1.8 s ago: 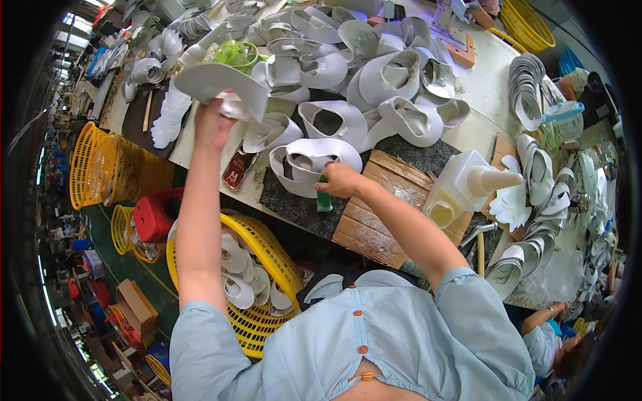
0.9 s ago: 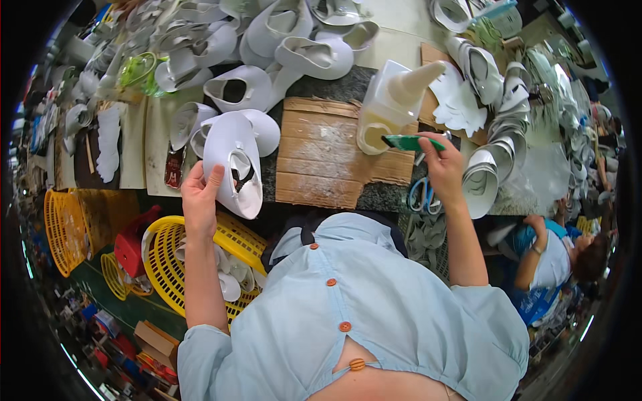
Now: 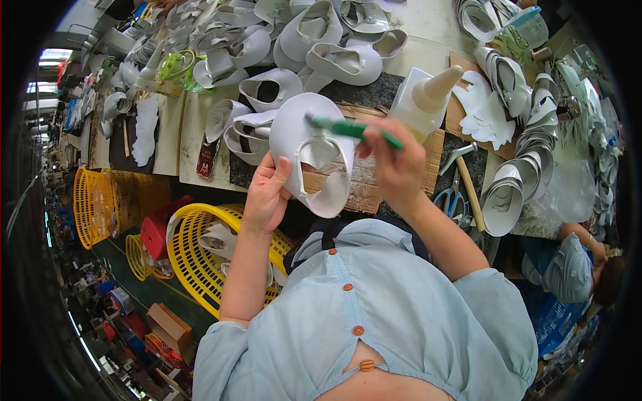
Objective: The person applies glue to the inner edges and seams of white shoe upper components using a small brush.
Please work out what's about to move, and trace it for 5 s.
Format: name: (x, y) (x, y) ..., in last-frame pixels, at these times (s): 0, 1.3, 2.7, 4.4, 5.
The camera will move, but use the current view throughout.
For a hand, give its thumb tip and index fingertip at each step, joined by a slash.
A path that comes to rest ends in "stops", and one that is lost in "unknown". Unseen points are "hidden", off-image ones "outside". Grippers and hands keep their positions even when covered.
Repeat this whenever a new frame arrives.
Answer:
green glue brush: (353, 130) (377, 161) (402, 148) (389, 152) (399, 130)
white shoe upper: (311, 152) (314, 142) (325, 125) (314, 123) (312, 118)
left hand: (282, 157)/(298, 145) (297, 152)/(306, 127) (313, 129)/(317, 113) (278, 141)/(289, 98) (285, 145)/(273, 100)
right hand: (379, 126)/(368, 121) (389, 180)/(380, 163) (399, 139)/(402, 137) (397, 156)/(396, 151) (434, 125)/(423, 133)

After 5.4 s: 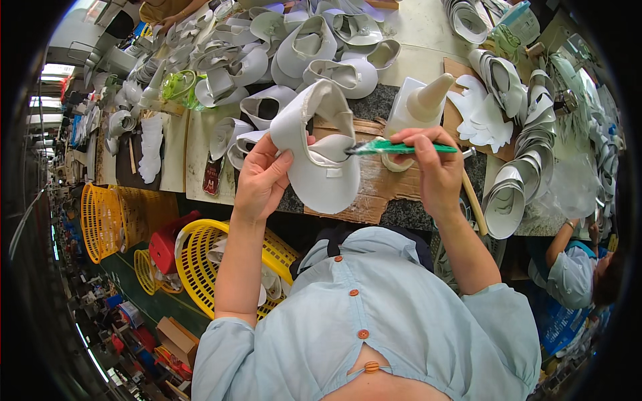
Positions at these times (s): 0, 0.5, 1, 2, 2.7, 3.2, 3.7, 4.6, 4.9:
green glue brush: (399, 148) (372, 159) (412, 161) (403, 185) (405, 191) (397, 191) (407, 198) (425, 175) (432, 162)
white shoe upper: (318, 146) (330, 163) (318, 182) (365, 214) (374, 225) (372, 217) (346, 223) (326, 193) (325, 194)
left hand: (290, 153)/(293, 124) (303, 156)/(313, 129) (298, 156)/(302, 142) (359, 188)/(355, 185) (367, 206)/(361, 196) (366, 205)/(361, 195) (324, 211)/(323, 208) (311, 204)/(292, 206) (308, 212)/(298, 209)
right hand: (424, 137)/(411, 144) (366, 156)/(371, 156) (411, 159)/(416, 159) (405, 180)/(405, 182) (406, 186)/(407, 187) (396, 191)/(400, 193) (405, 194)/(410, 194) (436, 166)/(433, 173) (441, 154)/(438, 160)

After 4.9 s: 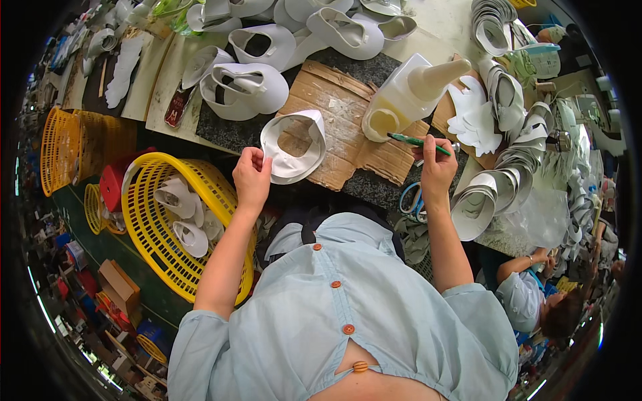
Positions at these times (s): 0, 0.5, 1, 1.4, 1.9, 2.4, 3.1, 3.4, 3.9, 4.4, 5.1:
green glue brush: (417, 142) (397, 131) (316, 128) (312, 131) (303, 149) (366, 142) (407, 130) (386, 122) (363, 153) (353, 168) (258, 173)
white shoe upper: (294, 146) (281, 145) (295, 144) (291, 145) (282, 152) (266, 152) (277, 141) (306, 141) (308, 134) (304, 141) (244, 145)
left hand: (271, 162)/(261, 155) (263, 149)/(258, 143) (285, 147)/(280, 140) (280, 157)/(274, 151) (263, 169)/(256, 163) (233, 162)/(225, 156) (243, 162)/(231, 134) (271, 159)/(268, 130) (271, 158)/(271, 126) (266, 165)/(264, 131) (217, 178)/(213, 150)
right hand: (430, 137)/(425, 142) (403, 130)/(404, 131) (319, 124)/(320, 125) (300, 135)/(306, 133) (306, 144)/(305, 143) (383, 133)/(371, 133) (419, 129)/(413, 126) (421, 119)/(396, 114) (366, 162)/(361, 153) (356, 166)/(344, 163) (265, 176)/(258, 163)

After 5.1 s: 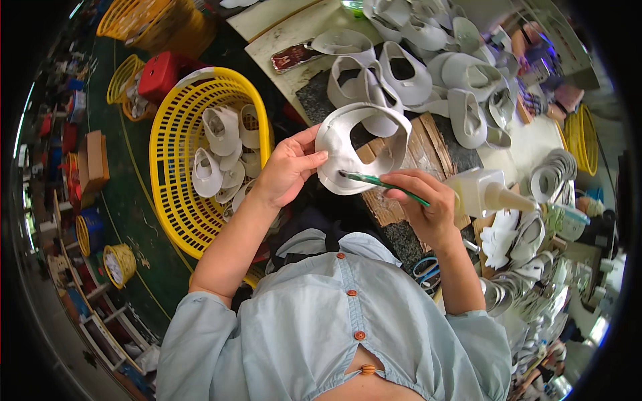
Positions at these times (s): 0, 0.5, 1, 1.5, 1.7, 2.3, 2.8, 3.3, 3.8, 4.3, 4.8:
green glue brush: (382, 184) (361, 132) (362, 125) (361, 139) (367, 146) (420, 171) (455, 217) (452, 216) (457, 202) (396, 139) (390, 139)
white shoe upper: (361, 146) (256, 135) (218, 172) (260, 179) (267, 180) hidden hidden hidden hidden hidden hidden
white shoe upper: (382, 97) (382, 97) (382, 97) (382, 97) (382, 97) (382, 97) (364, 115) (403, 77) (389, 67) (412, 75) (383, 60)
white shoe upper: (347, 82) (347, 82) (347, 82) (347, 82) (347, 82) (347, 82) (347, 82) (404, 112) (389, 98) (410, 105) (384, 102)
left hand: (326, 156)/(335, 128) (234, 156)/(228, 137) (207, 189)/(206, 181) (262, 201)/(264, 193) (266, 200)/(266, 192) (370, 68)/(371, 64) (361, 113)/(376, 102) (390, 62)/(392, 60) (379, 54)/(383, 51) (404, 58)/(408, 58) (371, 41)/(374, 41)
right hand: (388, 192)/(388, 178) (375, 120)/(366, 124) (372, 109)/(368, 118) (371, 123)/(368, 131) (380, 134)/(374, 139) (437, 168)/(425, 169) (474, 221)/(461, 217) (455, 220)/(453, 217) (478, 204)/(465, 202) (398, 117)/(407, 122) (393, 118)/(393, 110)

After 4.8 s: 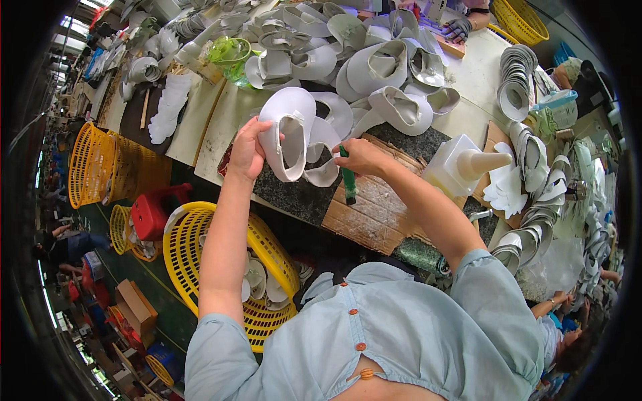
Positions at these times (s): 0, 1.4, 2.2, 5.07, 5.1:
green glue brush: (348, 180) hidden (358, 176) (463, 212) (468, 219)
white shoe upper: (287, 132) (270, 138) (246, 156) (397, 184) (397, 184)
white shoe upper: (322, 152) (304, 161) (318, 151) stops
left hand: (268, 122)/(271, 116) (255, 125)/(263, 122) (222, 155)/(231, 140) (378, 185)/(371, 157) (377, 184)/(370, 156)
right hand: (337, 162)/(335, 152) (320, 178)/(296, 155) (345, 168)/(320, 149) (466, 216)/(468, 216) (468, 217)/(468, 217)

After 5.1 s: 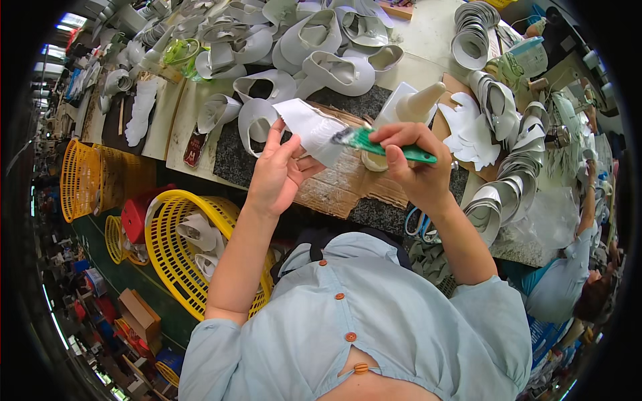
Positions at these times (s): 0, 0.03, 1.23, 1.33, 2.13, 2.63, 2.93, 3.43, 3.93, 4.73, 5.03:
green glue brush: (383, 145) (390, 152) (398, 138) (393, 129) (416, 143) (395, 185) (401, 187) (415, 163) (417, 167) (376, 195) (383, 203)
white shoe upper: (312, 131) (312, 131) (327, 125) (329, 121) (358, 133) (318, 135) (302, 139) (291, 161) (325, 213) (341, 208) (341, 217)
left hand: (295, 136)/(292, 114) (294, 135)/(291, 113) (278, 126)/(312, 117) (308, 145)/(313, 117) (349, 162)/(346, 101) (298, 155)/(287, 110) (283, 156)/(268, 114) (264, 158)/(267, 131) (323, 184)/(329, 180) (339, 185)/(335, 179) (341, 191)/(338, 184)
right hand: (387, 149)/(391, 149) (389, 148)/(392, 150) (403, 135)/(403, 134) (392, 124)/(394, 118) (419, 142)/(417, 135) (400, 186)/(402, 185) (421, 177)/(412, 178) (424, 154)/(419, 161) (434, 156)/(425, 165) (375, 195)/(379, 194) (382, 198)/(386, 200)

